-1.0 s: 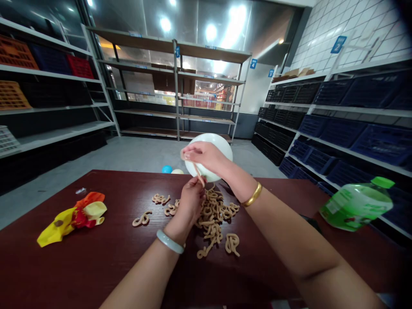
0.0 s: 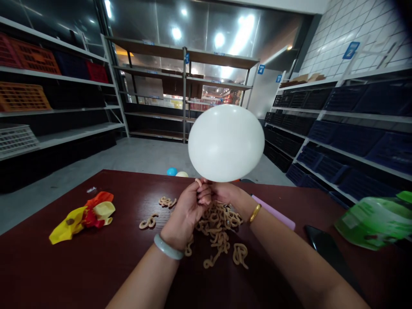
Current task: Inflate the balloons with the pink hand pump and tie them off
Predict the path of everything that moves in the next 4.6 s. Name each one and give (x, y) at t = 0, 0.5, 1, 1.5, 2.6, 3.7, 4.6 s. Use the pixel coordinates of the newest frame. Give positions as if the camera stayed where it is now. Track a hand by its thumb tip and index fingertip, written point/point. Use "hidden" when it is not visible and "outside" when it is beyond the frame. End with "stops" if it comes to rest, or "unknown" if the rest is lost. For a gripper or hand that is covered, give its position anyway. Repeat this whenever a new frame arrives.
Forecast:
white balloon: (226, 143) (205, 151) (219, 155) (210, 161) (214, 161) (212, 156) (215, 156)
beige elastic tie: (200, 183) (206, 183) (215, 194) (218, 194) (222, 191) stops
left hand: (207, 183)/(201, 185) (207, 180)/(207, 186) (217, 187)/(220, 188) (218, 190)/(222, 193) (224, 188)/(227, 189) (223, 188)/(224, 191) (220, 184)/(221, 188)

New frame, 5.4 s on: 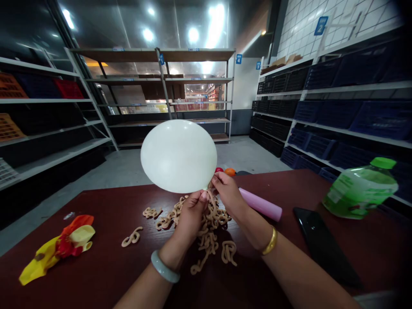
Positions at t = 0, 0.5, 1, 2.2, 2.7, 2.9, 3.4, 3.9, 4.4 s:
white balloon: (179, 156) (217, 162) (187, 156) (216, 169) stops
pale yellow balloon: (82, 235) (82, 235) (82, 235) (82, 235) (76, 240) (74, 233) (158, 184) (191, 178) (174, 185)
pink hand pump: (257, 203) (257, 203) (257, 203) (257, 203) (257, 203) (257, 203) (257, 203) (257, 203) (246, 198)
left hand: (209, 193)/(207, 206) (210, 196)/(213, 198) (204, 190)/(202, 201) unknown

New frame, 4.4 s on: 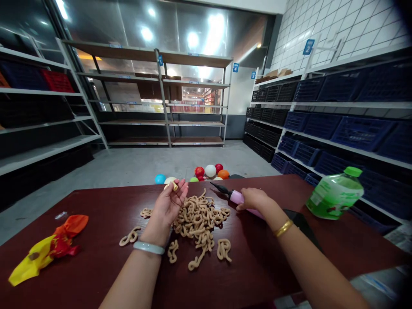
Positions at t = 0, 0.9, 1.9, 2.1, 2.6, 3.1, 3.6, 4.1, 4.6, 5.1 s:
pale yellow balloon: (174, 186) (167, 187) (175, 183) (172, 183) (173, 186) (178, 187) (176, 186) (172, 186) (127, 176) (164, 179)
pink hand pump: (241, 200) (211, 202) (210, 203) (210, 203) (213, 201) (213, 200) (211, 202) (208, 207) (213, 204) (206, 207)
left hand: (174, 183)/(177, 181) (168, 182)/(172, 182) (175, 182)/(182, 180) (177, 181)/(178, 177) (186, 185)/(180, 178) (191, 186)/(192, 183) (188, 184)/(190, 184) (184, 182)/(187, 184) (146, 177)/(151, 180) (188, 183)/(187, 189)
right hand: (240, 209)/(243, 197) (209, 209)/(214, 200) (209, 211)/(211, 199) (209, 213)/(210, 201) (213, 209)/(213, 199) (214, 208)/(215, 199) (210, 211)/(212, 200) (205, 221)/(205, 203) (216, 212)/(217, 202) (209, 216)/(210, 203)

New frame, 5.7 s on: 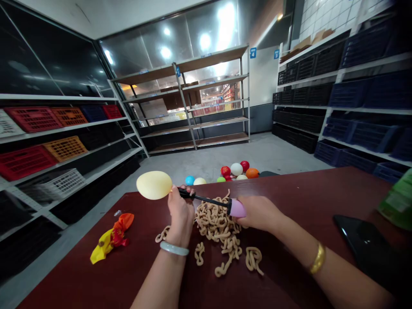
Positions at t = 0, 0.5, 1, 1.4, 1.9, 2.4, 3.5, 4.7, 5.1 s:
pale yellow balloon: (154, 185) (177, 182) (153, 187) (178, 185) (148, 184) (176, 180) (172, 181) (155, 180) (155, 182)
left hand: (178, 183)/(179, 188) (201, 185)/(201, 191) (179, 184)/(180, 189) (207, 189)/(206, 195) (177, 182)/(177, 186) (209, 188)/(208, 193) (202, 187)/(204, 193) (186, 183)/(188, 190) (187, 183)/(187, 189)
right hand: (237, 220)/(238, 208) (228, 221)/(230, 206) (236, 221)/(237, 208) (230, 221)/(231, 203) (236, 215)/(239, 202) (231, 216)/(234, 203) (229, 217)/(232, 207) (231, 218)/(235, 205) (235, 217)/(240, 205)

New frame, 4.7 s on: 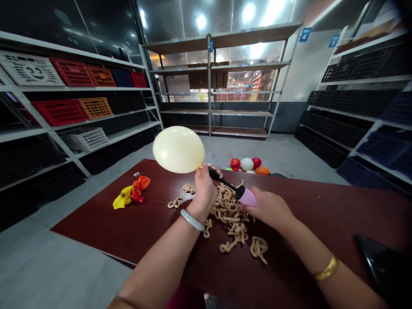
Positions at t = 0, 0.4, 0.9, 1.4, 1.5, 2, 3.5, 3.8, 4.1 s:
pale yellow balloon: (178, 149) (177, 152) (193, 148) (169, 152) (181, 152) (177, 148) (151, 146) (185, 149) (185, 154)
left hand: (207, 161)/(207, 167) (207, 161)/(205, 167) (218, 165)/(218, 171) (201, 160)/(200, 166) (212, 165)/(211, 171) (209, 163)/(208, 169) (194, 157)/(192, 161) (219, 168)/(217, 173) (225, 170)/(222, 175)

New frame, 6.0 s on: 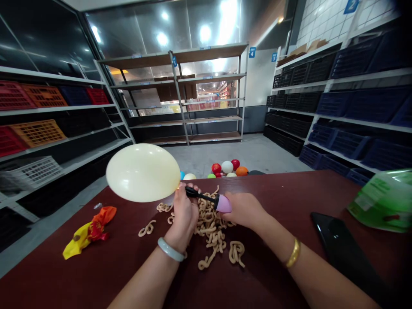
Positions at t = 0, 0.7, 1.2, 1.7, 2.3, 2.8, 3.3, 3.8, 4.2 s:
pale yellow balloon: (143, 173) (94, 178) (145, 171) (111, 178) (147, 170) (149, 173) (129, 173) (134, 161) (180, 153)
pink hand pump: (223, 204) (220, 204) (220, 205) (220, 204) (222, 206) (220, 206) (220, 207) (242, 196) (261, 203)
left hand: (187, 182)/(186, 186) (156, 176)/(156, 180) (192, 183)/(191, 189) (165, 177)/(165, 181) (190, 183)/(189, 188) (191, 186)/(192, 189) (178, 182)/(179, 183) (176, 180)/(175, 185) (198, 184)/(194, 193)
right hand: (222, 213)/(226, 202) (219, 214)/(223, 201) (217, 216)/(219, 201) (218, 215)/(222, 202) (218, 217)/(221, 202) (217, 213)/(209, 193) (219, 211)/(212, 195) (242, 202)/(238, 190) (226, 191)/(225, 192)

